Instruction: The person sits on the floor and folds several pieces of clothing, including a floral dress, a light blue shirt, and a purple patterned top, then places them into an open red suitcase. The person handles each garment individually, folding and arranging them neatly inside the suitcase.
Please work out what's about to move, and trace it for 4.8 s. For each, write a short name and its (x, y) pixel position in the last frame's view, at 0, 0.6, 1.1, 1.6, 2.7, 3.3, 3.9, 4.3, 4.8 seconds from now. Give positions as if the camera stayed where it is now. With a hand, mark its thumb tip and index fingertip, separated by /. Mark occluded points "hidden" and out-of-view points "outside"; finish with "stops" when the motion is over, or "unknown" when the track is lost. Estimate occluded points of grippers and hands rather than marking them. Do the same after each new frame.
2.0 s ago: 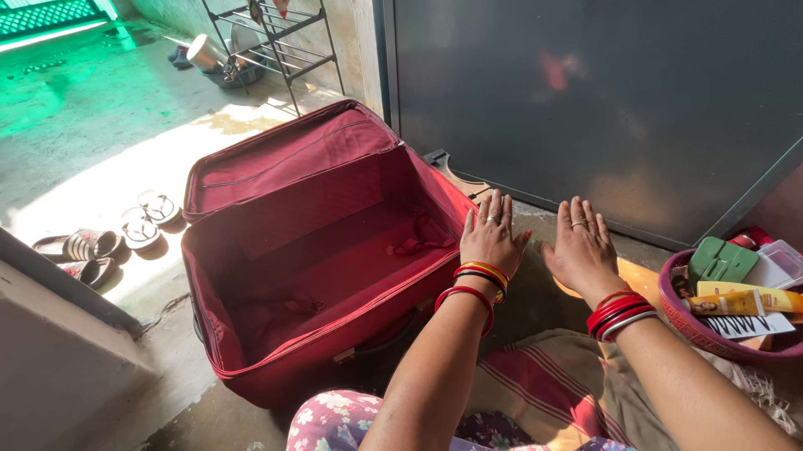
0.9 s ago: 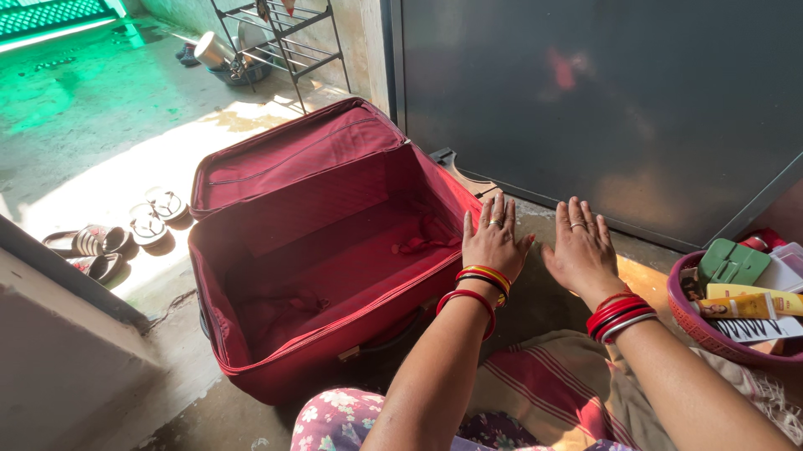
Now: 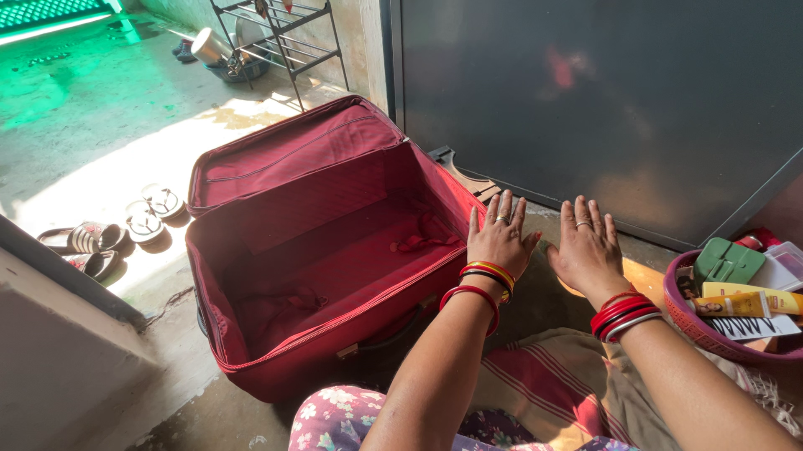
left hand: (541, 232)/(521, 194) (537, 238)/(518, 198) (527, 240)/(510, 203) (510, 246)/(494, 212) (393, 269)/(376, 247) (390, 274)/(376, 255) (382, 271)/(364, 254) stops
right hand: (550, 248)/(570, 202) (546, 248)/(561, 202) (534, 248)/(547, 203) (516, 255)/(524, 210) (408, 269)/(403, 236) (400, 275)/(389, 247) stops

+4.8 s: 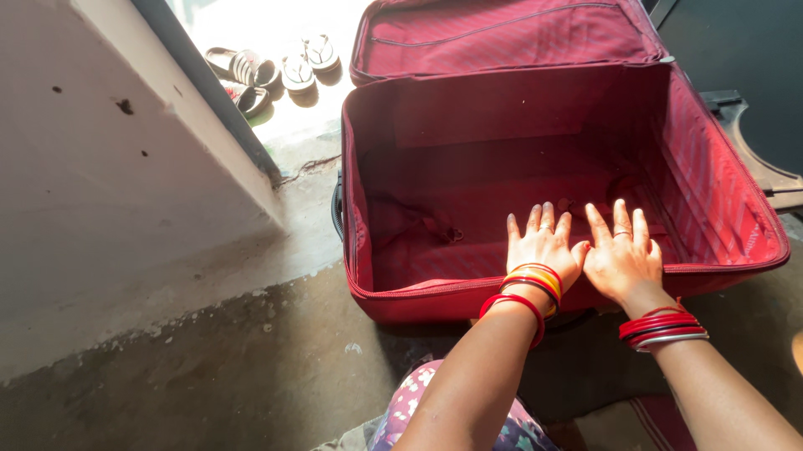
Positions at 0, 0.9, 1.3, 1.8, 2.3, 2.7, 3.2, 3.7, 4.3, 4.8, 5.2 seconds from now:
left hand: (586, 243)/(564, 207) (588, 245)/(565, 208) (602, 262)/(594, 263) (604, 262)/(605, 270) (477, 226)/(452, 198) (492, 233)/(486, 219) (597, 215)/(593, 206) (572, 168)/(556, 146) (624, 160)/(615, 135) (582, 106)/(558, 83) (521, 85)/(521, 89)
right hand: (591, 245)/(591, 204) (584, 247)/(593, 205) (595, 270)/(593, 236) (593, 276)/(595, 269) (573, 265)/(581, 232) (589, 239)/(596, 207) (610, 212)/(619, 180) (626, 199)/(637, 167) (632, 187)/(639, 157) (632, 202)/(640, 172) (619, 220)/(628, 191)

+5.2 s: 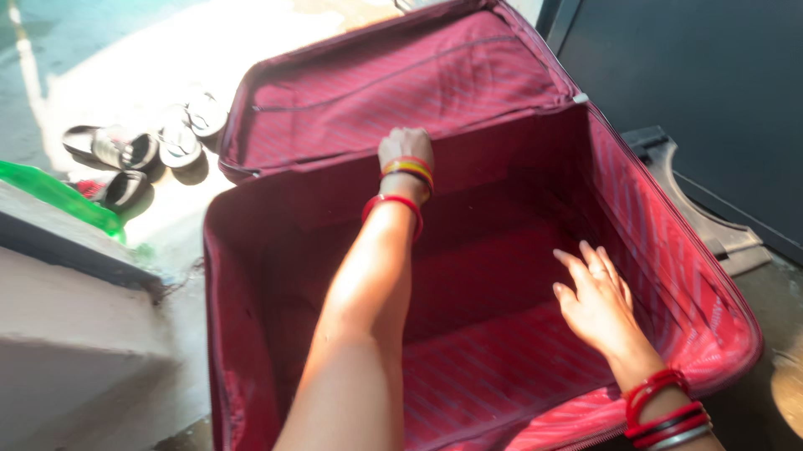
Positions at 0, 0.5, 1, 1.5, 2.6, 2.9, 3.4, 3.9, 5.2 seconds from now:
red suitcase: (445, 263) (441, 250) (449, 247) (450, 252) (450, 252) (450, 252) (440, 284) (443, 294) (432, 274)
left hand: (416, 144)/(419, 147) (425, 144)/(422, 154) (419, 163)/(421, 159) (481, 214)/(478, 182) (482, 397)/(491, 381) (354, 368)/(337, 369) outside (379, 334)/(357, 325) (464, 402)/(446, 361)
right hand: (557, 288)/(559, 251) (485, 206)/(479, 162) (471, 184)/(474, 128) (567, 258)/(573, 216) (562, 248)/(552, 228) (514, 341)/(508, 319) (515, 448)/(485, 429) (483, 318)/(479, 284) (499, 364)/(505, 324)

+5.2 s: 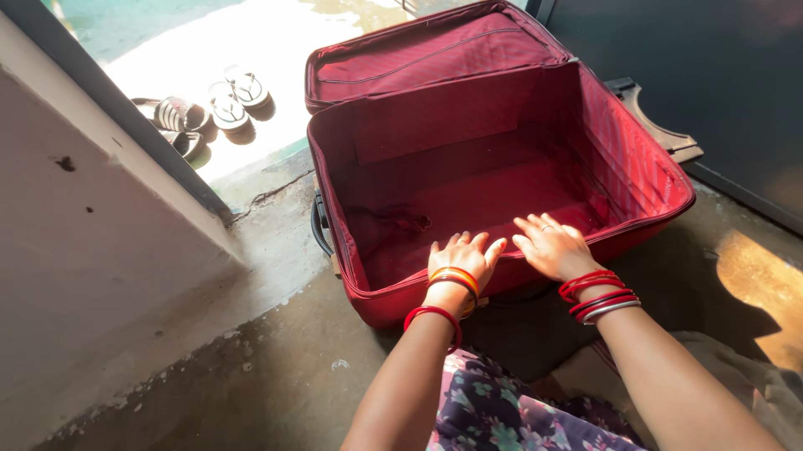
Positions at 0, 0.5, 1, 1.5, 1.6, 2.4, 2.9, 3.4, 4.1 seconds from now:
red suitcase: (477, 175) (477, 175) (479, 165) (487, 169) (487, 167) (477, 202) stops
left hand: (502, 243)/(484, 232) (508, 236)/(487, 231) (518, 266)/(499, 259) (526, 285)/(497, 281) (528, 274)/(497, 276) (566, 257)/(536, 234) (743, 299)/(738, 259) outside outside
right hand: (519, 240)/(521, 217) (530, 237)/(528, 217) (514, 252)/(529, 256) (516, 259)/(513, 252) (514, 250)/(512, 236) (572, 266)/(585, 230) (704, 280)/(743, 257) outside outside

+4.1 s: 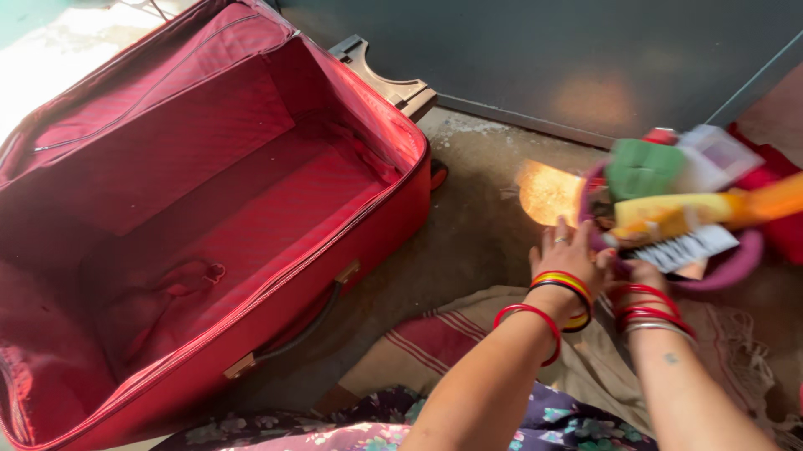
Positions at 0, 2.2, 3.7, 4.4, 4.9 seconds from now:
pink basket of toiletries: (674, 225) (502, 143) stops
bundle of red, orange and grey clothes: hidden outside outside outside (748, 223)
left hand: (609, 254)/(585, 220) outside outside (717, 286)/(711, 268) (576, 228)/(549, 192)
right hand: (623, 256)/(612, 249) outside outside (745, 297)/outside (602, 228)/(614, 207)

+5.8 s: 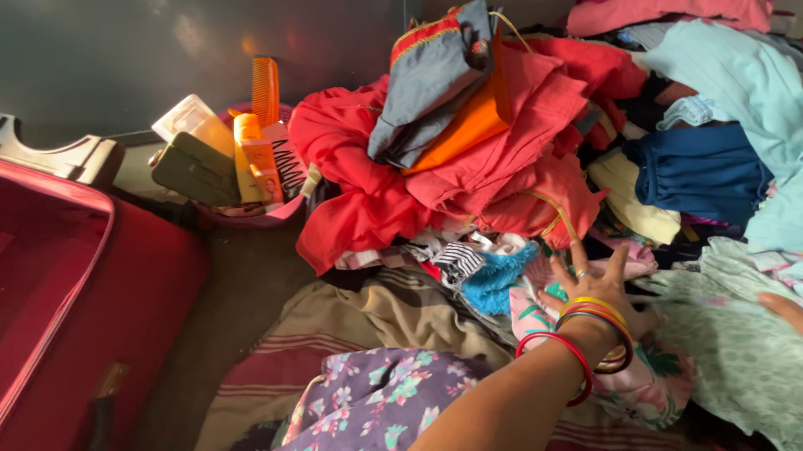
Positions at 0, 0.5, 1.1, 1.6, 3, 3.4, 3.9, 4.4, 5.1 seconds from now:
bundle of light blue, mint and purple clothes: (747, 238) (705, 241) (458, 95) (423, 140) (355, 149) stops
left hand: (667, 328)/(626, 245) (620, 345)/(604, 267) (348, 187)/(322, 99) (358, 219)/(335, 195) (273, 225)/(260, 199) (149, 248)/(125, 217) (34, 277)/outside outside outside
right hand: (689, 259)/(708, 235) (656, 275)/(663, 268) (446, 93)/(435, 87) (355, 144)/(363, 110) (285, 170)/(287, 170) (245, 199)/(226, 162) (146, 228)/(104, 173) (28, 213)/outside (119, 229)/(37, 155)

